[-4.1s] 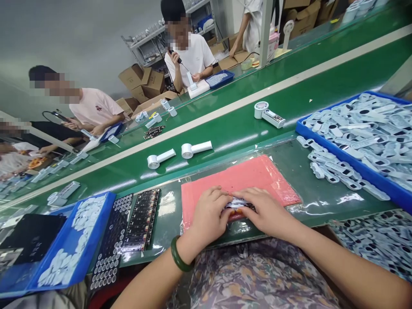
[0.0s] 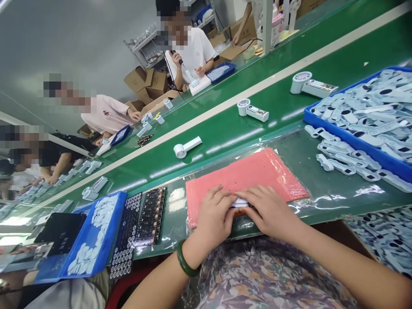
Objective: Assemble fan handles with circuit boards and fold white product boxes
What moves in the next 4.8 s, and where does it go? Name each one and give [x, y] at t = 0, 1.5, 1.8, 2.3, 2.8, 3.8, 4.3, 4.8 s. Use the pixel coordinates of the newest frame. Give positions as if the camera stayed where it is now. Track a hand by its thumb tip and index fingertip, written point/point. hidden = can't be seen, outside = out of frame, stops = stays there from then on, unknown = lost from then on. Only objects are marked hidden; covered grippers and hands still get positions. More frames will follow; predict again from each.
pale blue handheld fan body: [238, 204] [223, 119] stops
pale blue handheld fan body: [187, 147] [196, 144] [219, 189] [214, 193] [230, 198] [207, 170] [208, 125] [208, 125]
small pale blue button strip: hidden [257, 182] [254, 182] [224, 191] [230, 199] hidden hidden hidden
left hand: [234, 206]/[239, 198] [199, 153]/[196, 146] [223, 199]/[218, 184] [224, 194]/[225, 192] [225, 207]/[229, 198] [198, 173]/[207, 171] [215, 136]/[219, 127] [358, 89]/[358, 73]
right hand: [245, 205]/[236, 194] [258, 174]/[255, 178] [260, 182]/[253, 177] [231, 191]/[229, 192] [233, 206]/[224, 194] [283, 162]/[277, 142] [365, 85]/[372, 66] outside

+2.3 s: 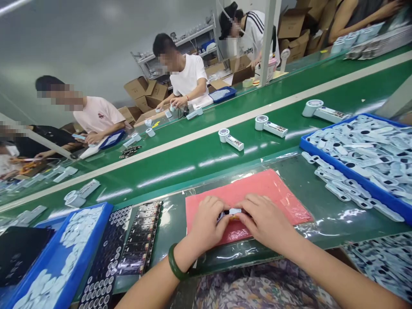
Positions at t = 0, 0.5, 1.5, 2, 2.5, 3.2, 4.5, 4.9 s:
pale blue handheld fan body: [232, 215] [249, 221] [219, 187] [221, 142] stops
small pale blue button strip: [232, 211] [239, 221] hidden hidden hidden hidden hidden hidden
bunch of pale blue button strips: hidden hidden hidden hidden [364, 136] [351, 156] [329, 187] [311, 180]
left hand: [233, 215]/[234, 212] [234, 230]/[239, 219] [202, 189]/[212, 187] [220, 153]/[224, 144] [350, 126]/[347, 114] [349, 141]/[352, 138] [313, 169]/[315, 163] [272, 188]/[277, 189]
right hand: [240, 211]/[237, 212] [243, 228]/[233, 214] [294, 185]/[288, 166] [354, 124]/[357, 110] outside [350, 145]/[346, 130] [352, 215]/[347, 200] [343, 198]/[335, 185]

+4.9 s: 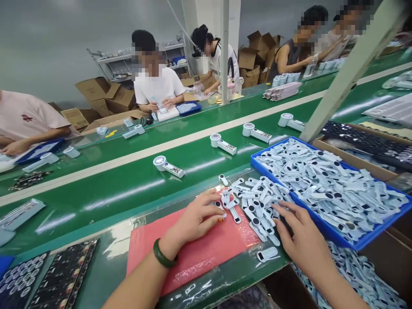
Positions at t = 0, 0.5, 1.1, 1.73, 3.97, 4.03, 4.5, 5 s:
dark sheet of round stickers: [21, 279] [21, 279] [21, 279] [21, 279] outside outside outside outside
left hand: [221, 217]/[227, 216] [217, 220]/[229, 215] [216, 217]/[226, 212] [208, 205]/[214, 205] outside outside outside outside
right hand: [279, 220]/[273, 207] [269, 222]/[269, 219] [242, 200]/[239, 197] [223, 181]/[227, 181] outside outside outside outside

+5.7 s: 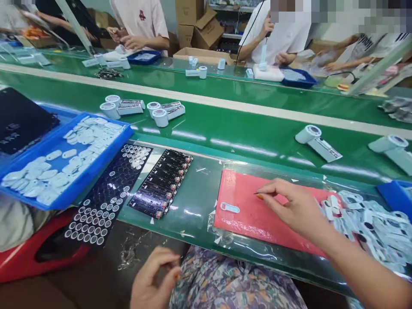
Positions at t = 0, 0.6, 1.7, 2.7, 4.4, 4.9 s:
pale blue handheld fan body: [169, 114] [169, 114] [169, 114] [169, 114] [200, 124] [263, 198]
small pale blue button strip: [230, 208] [244, 191] [279, 185] [281, 184] hidden [295, 207]
left hand: [175, 263]/[175, 257] [250, 195]/[247, 192] [274, 194]/[277, 185] [277, 190]/[277, 182] [203, 132]/[205, 123] [253, 200]/[277, 190]
right hand: [262, 193]/[257, 195] [271, 193]/[265, 194] [295, 188]/[288, 187] [286, 188]/[276, 177] unknown

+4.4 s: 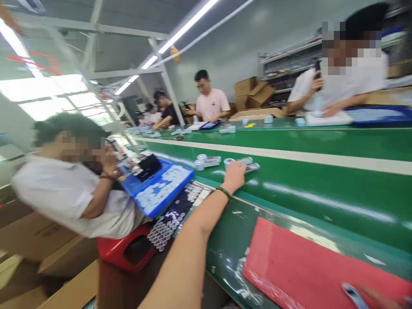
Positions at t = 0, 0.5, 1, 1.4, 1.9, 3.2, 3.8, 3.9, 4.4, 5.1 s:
pale blue handheld fan body: [245, 168] [326, 265] [323, 257] [332, 260] [342, 282] outside stops
pale blue handheld fan body: [238, 161] [238, 161] [238, 161] [238, 161] [238, 161] [253, 169] [304, 261] [304, 264] [312, 292] [303, 284]
small pale blue button strip: hidden [372, 299] [310, 254] [310, 257] [320, 276] hidden hidden hidden hidden hidden
small pale blue button strip: hidden hidden hidden hidden hidden [359, 288] [336, 270] [332, 269] [337, 290] [339, 295]
left hand: [243, 176]/[246, 169] [286, 254]/[315, 251] [311, 260]/[315, 257] [310, 260]/[311, 258] [312, 281]/[315, 276] [271, 176]/[270, 172] [336, 285]/[333, 264] [335, 277]/[332, 268] [331, 298]/[337, 292] [323, 290]/[335, 286]

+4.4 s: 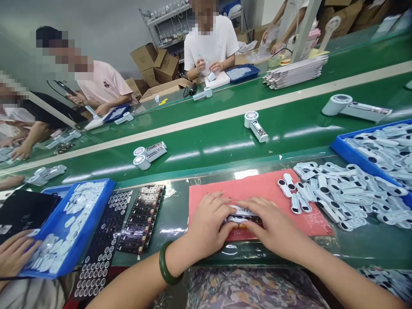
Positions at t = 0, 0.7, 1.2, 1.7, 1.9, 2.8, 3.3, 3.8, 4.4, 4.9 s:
pale blue handheld fan body: [239, 216] [251, 222] [214, 132] hidden hidden hidden hidden hidden hidden hidden
pale blue handheld fan body: [151, 156] [151, 156] [151, 156] [160, 153] [160, 155] [232, 205] [238, 215] [238, 222] [217, 152] [217, 129]
pale blue handheld fan body: [148, 150] [148, 150] [148, 150] [148, 150] [148, 150] [148, 150] [148, 150] [148, 150] [148, 150] [181, 168]
small pale blue button strip: hidden hidden [280, 185] [260, 195] [255, 197] [236, 203] [234, 216] [238, 218] hidden hidden
small pale blue button strip: hidden hidden hidden hidden hidden hidden hidden hidden [285, 178] [257, 187]
left hand: [237, 221]/[238, 214] [234, 219]/[239, 210] [215, 134]/[222, 131] [164, 160]/[158, 151] [164, 161]/[163, 154] [234, 207]/[235, 203] [234, 220]/[236, 211] [232, 222]/[238, 216] [212, 150]/[218, 151] unknown
right hand: [245, 217]/[236, 204] [247, 217]/[239, 202] [286, 191]/[283, 189] [264, 200]/[261, 194] [264, 200]/[258, 196] [245, 206]/[240, 206] [242, 213]/[237, 206] [243, 221]/[232, 209] [284, 183]/[286, 176] [257, 187]/[253, 184]

